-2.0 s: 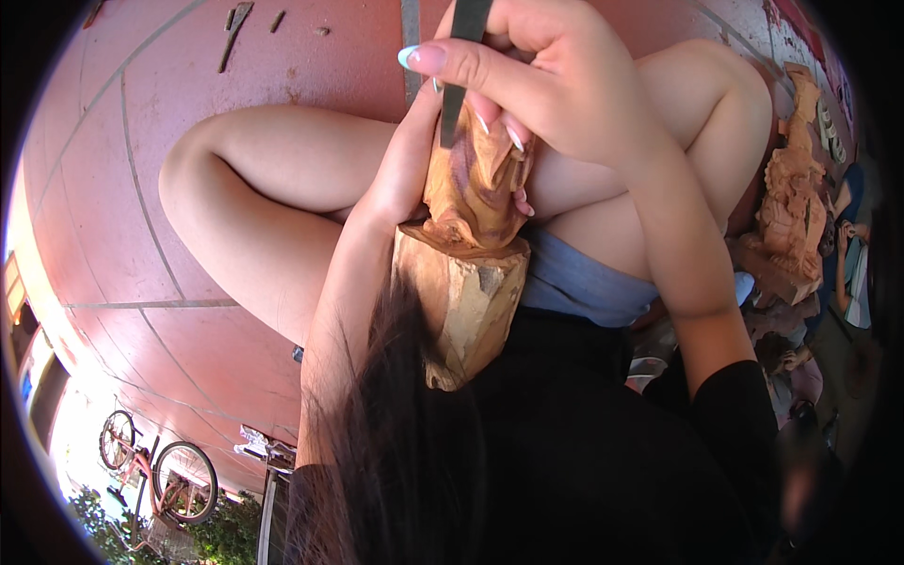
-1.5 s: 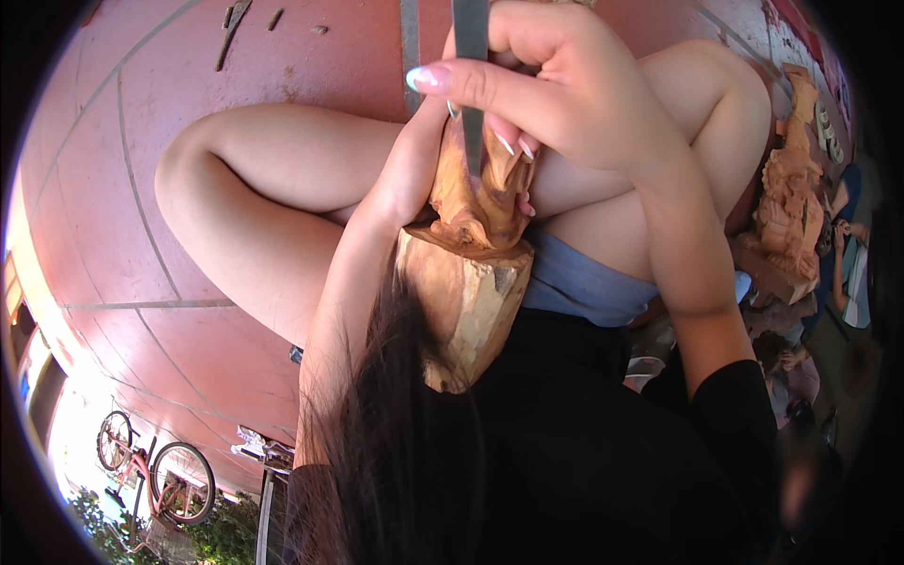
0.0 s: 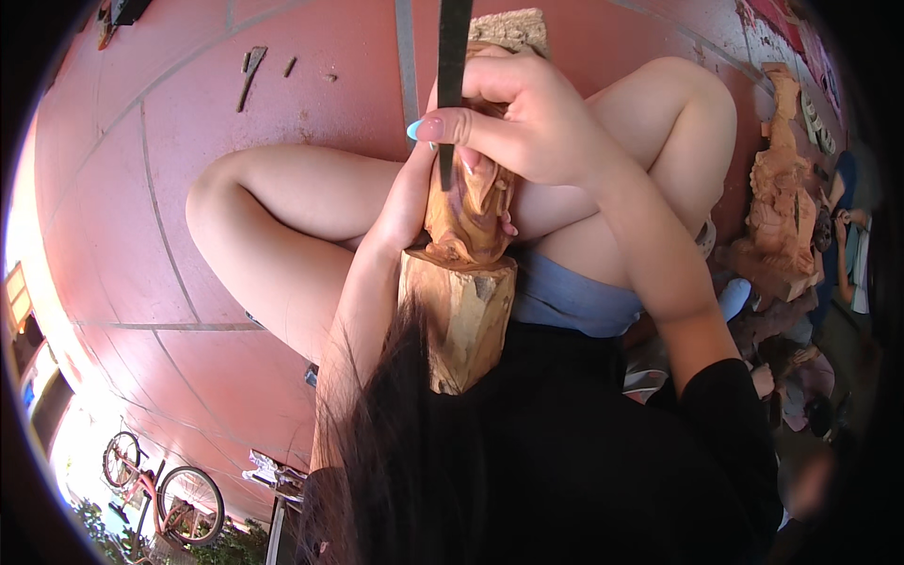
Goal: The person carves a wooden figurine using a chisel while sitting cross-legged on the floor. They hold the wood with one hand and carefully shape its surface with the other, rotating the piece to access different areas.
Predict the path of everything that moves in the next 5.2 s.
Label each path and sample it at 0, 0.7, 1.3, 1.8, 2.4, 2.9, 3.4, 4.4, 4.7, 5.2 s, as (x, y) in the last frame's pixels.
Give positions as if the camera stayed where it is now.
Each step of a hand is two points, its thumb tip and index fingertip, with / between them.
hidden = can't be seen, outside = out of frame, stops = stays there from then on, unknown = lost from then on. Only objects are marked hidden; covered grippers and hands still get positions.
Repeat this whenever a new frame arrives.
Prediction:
carved wooden figurine: (468, 215) (465, 180) (444, 168) (444, 159) (348, 135) (320, 118) (355, 160) (341, 163) stops
long flat metal chisel: (453, 49) (655, 34) (672, 47) (633, 31) (679, 51) (646, 52) (576, 142) (535, 178) (543, 183) (516, 138)
left hand: (427, 114)/(499, 147) (447, 150)/(492, 147) (417, 131)/(462, 141) (412, 121)/(461, 139) (272, 100)/(328, 80) (283, 107)/(259, 102) (250, 201)/(321, 131) (249, 203)/(302, 128) (243, 200)/(300, 130) (236, 204)/(298, 127)
right hand: (420, 127)/(437, 125) (651, 31)/(681, 1) (705, 54)/outside (640, 53)/outside (698, 43)/(677, 39) (661, 43)/(624, 41) (589, 115)/(531, 154) (437, 160)/(442, 175) (441, 163)/(441, 171) (454, 134)/(421, 140)

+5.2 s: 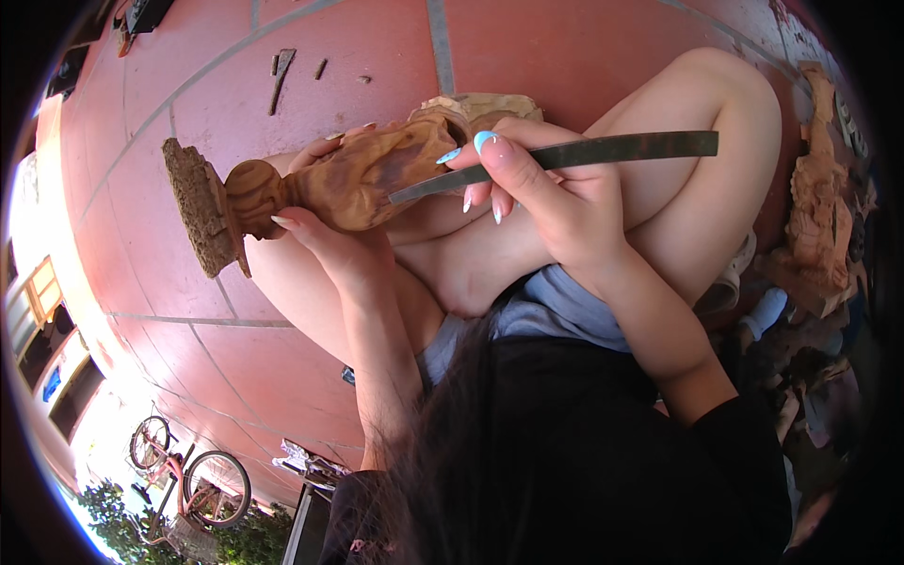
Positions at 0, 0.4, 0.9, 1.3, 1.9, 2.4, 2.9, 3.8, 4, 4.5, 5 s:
long flat metal chisel: (554, 155) (550, 146) (563, 118) (530, 117) (525, 112) (530, 109) (551, 111) (536, 93) (534, 98) (519, 115) (553, 96)
left hand: (265, 224)/(327, 138) (265, 217)/(329, 139) (270, 209)/(330, 136) (275, 208)/(334, 139) (277, 209)/(337, 136) (276, 207)/(339, 136) (276, 207)/(338, 134) (282, 195)/(341, 130) (280, 197)/(341, 127) (275, 233)/(342, 120) (309, 199)/(338, 122)
right hand: (488, 153)/(453, 156) (482, 142)/(454, 142) (483, 117)/(463, 123) (461, 121)/(436, 134) (460, 113)/(439, 125) (465, 107)/(448, 119) (482, 103)/(464, 117) (474, 89)/(456, 108) (479, 88)/(457, 112) (470, 103)/(442, 113) (500, 80)/(471, 96)

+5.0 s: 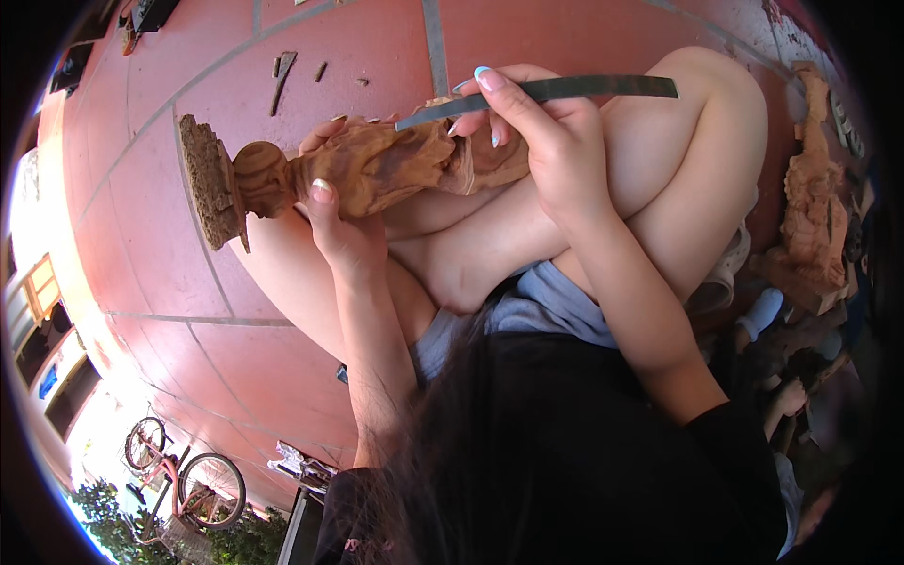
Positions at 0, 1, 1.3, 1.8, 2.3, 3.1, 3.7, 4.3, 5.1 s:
carved wooden figurine: (377, 165) (375, 156) (380, 146) (414, 143) (424, 197) (407, 201) (413, 210) (409, 202) (411, 215)
long flat metal chisel: (537, 90) (595, 102) (561, 109) (591, 110) (620, 267) (608, 148) (604, 135) (598, 141) (585, 172)
left hand: (306, 187)/(335, 118) (287, 166)/(334, 115) (289, 155)/(333, 104) (360, 168)/(364, 141) (407, 207)/(391, 159) (378, 219)/(377, 164) (386, 223)/(383, 167) (376, 210)/(379, 166) (381, 272)/(377, 160)
right hand: (486, 76)/(460, 92) (521, 88)/(500, 100) (501, 100)/(479, 111) (539, 88)/(501, 107) (569, 241)/(503, 227) (545, 153)/(509, 160) (542, 137)/(513, 151) (541, 141)/(518, 151) (539, 170)/(502, 180)

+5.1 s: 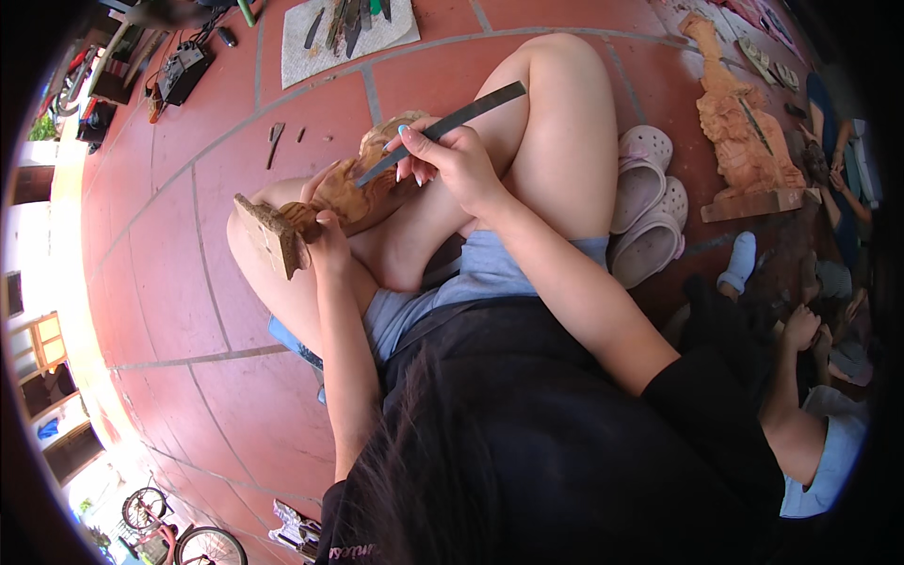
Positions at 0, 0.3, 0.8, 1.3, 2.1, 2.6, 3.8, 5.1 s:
carved wooden figurine: (347, 192) (347, 190) (348, 192) (350, 194) (350, 193) (350, 195) (317, 198) (360, 208)
long flat metal chisel: (441, 127) (439, 121) (429, 129) (443, 133) (436, 127) (417, 141) (405, 157) (418, 197)
right hand: (405, 129)/(392, 148) (400, 125)/(390, 144) (395, 135)/(384, 151) (390, 144)/(379, 153) (392, 129)/(383, 146) (381, 141)/(371, 160) (343, 192)/(346, 182) (331, 218)/(334, 211)

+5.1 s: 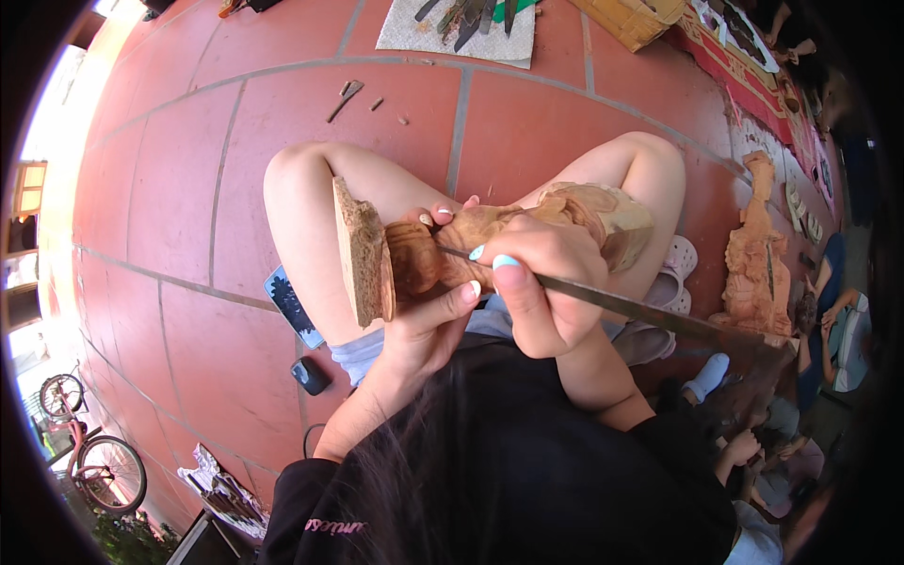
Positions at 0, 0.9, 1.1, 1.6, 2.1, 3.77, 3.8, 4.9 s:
carved wooden figurine: (480, 244) (515, 222) (553, 197) (547, 183) (556, 187) (604, 153) (604, 153) (609, 160)
long flat metal chisel: (586, 292) (694, 269) (713, 198) (699, 264) (689, 262) (780, 239) (780, 241) (777, 257)
left hand: (486, 297)/(427, 205) (486, 310)/(452, 152) (491, 307)/(476, 112) (558, 215)/(486, 123) (579, 220)/(505, 130) (611, 201)/(595, 100) (610, 199)/(595, 100) (617, 197)/(611, 107)
right hand: (487, 264)/(491, 257) (610, 264)/(581, 231) (665, 188)/(644, 175) (644, 221)/(616, 222) (629, 221)/(625, 235) (711, 198)/(695, 189) (709, 199)/(695, 190) (712, 170)/(701, 210)

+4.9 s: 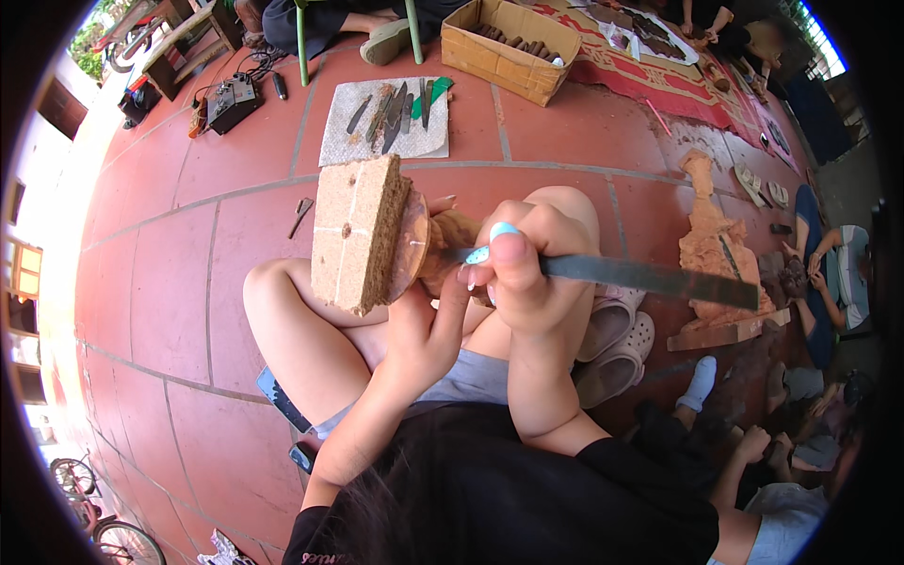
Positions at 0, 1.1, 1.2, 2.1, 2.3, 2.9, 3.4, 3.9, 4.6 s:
right hand: (468, 234)/(499, 261) (486, 218)/(523, 261) (481, 218)/(518, 260) (482, 228)/(518, 271) (478, 228)/(519, 271) (483, 222)/(523, 264) (475, 216)/(518, 261) (479, 214)/(513, 253) (480, 206)/(521, 256)

